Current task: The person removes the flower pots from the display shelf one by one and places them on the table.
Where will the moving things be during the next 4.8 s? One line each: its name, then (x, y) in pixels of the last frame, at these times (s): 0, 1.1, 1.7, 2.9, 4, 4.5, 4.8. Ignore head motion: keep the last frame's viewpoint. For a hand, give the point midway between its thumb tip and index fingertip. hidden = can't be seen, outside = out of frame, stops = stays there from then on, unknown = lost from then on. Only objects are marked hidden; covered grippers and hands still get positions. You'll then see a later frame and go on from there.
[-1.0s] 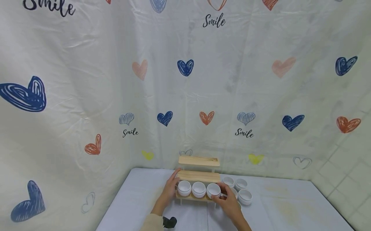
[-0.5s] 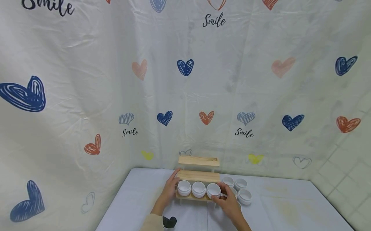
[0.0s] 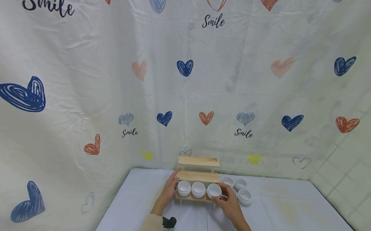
small white flower pot: (214, 191) (224, 189) (231, 193) (245, 204) (250, 210) stops
right hand: (219, 192) (229, 189) (236, 194) (250, 203) (256, 209) stops

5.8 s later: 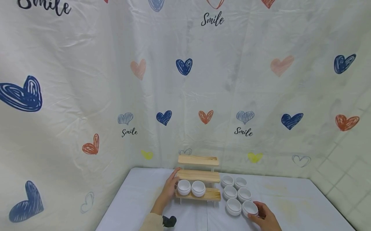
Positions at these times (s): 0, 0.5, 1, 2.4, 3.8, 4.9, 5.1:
right hand: (254, 209) (254, 209) (257, 202) (214, 194) (204, 189) stops

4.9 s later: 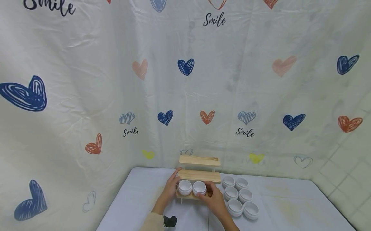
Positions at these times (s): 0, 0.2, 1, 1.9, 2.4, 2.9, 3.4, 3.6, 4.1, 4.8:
small white flower pot: (199, 189) (199, 189) (201, 189) (202, 188) (203, 189) (204, 190) (195, 191) (191, 193) (193, 230) (206, 227)
right hand: (204, 190) (204, 190) (206, 189) (207, 189) (208, 189) (208, 190) (211, 192) (209, 193) (196, 206) outside

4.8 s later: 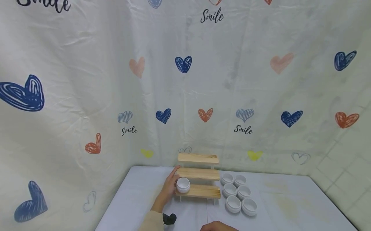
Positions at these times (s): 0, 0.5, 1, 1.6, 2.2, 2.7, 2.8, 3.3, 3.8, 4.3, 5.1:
small white flower pot: (206, 224) (215, 221) (225, 216) (232, 217) (237, 219) stops
right hand: outside (219, 218) (229, 214) (237, 215) (241, 216) (241, 217) (241, 217) (241, 218) (242, 216) (228, 198) (195, 187)

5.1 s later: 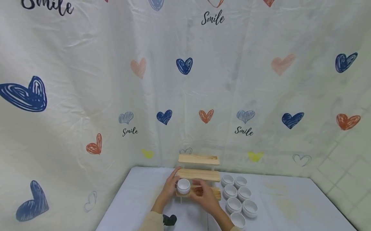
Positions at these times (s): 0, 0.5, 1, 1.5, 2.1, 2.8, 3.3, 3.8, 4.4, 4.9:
small white flower pot: (184, 186) (183, 186) (184, 186) (184, 187) (185, 187) (187, 186) (189, 186) (191, 187) (192, 187) (194, 187)

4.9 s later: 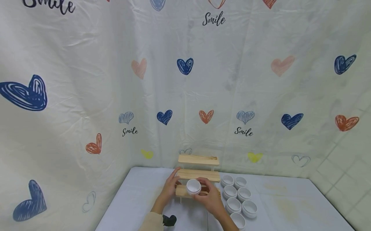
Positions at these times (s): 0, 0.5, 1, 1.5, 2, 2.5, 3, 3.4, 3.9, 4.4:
small white flower pot: (194, 187) (197, 188) (202, 190) (208, 191) (213, 192) (220, 195) (228, 198) (233, 200) (239, 204) (247, 208)
right hand: (199, 188) (202, 189) (208, 191) (214, 192) (219, 193) (226, 196) (233, 198) (239, 200) (244, 203) (253, 209)

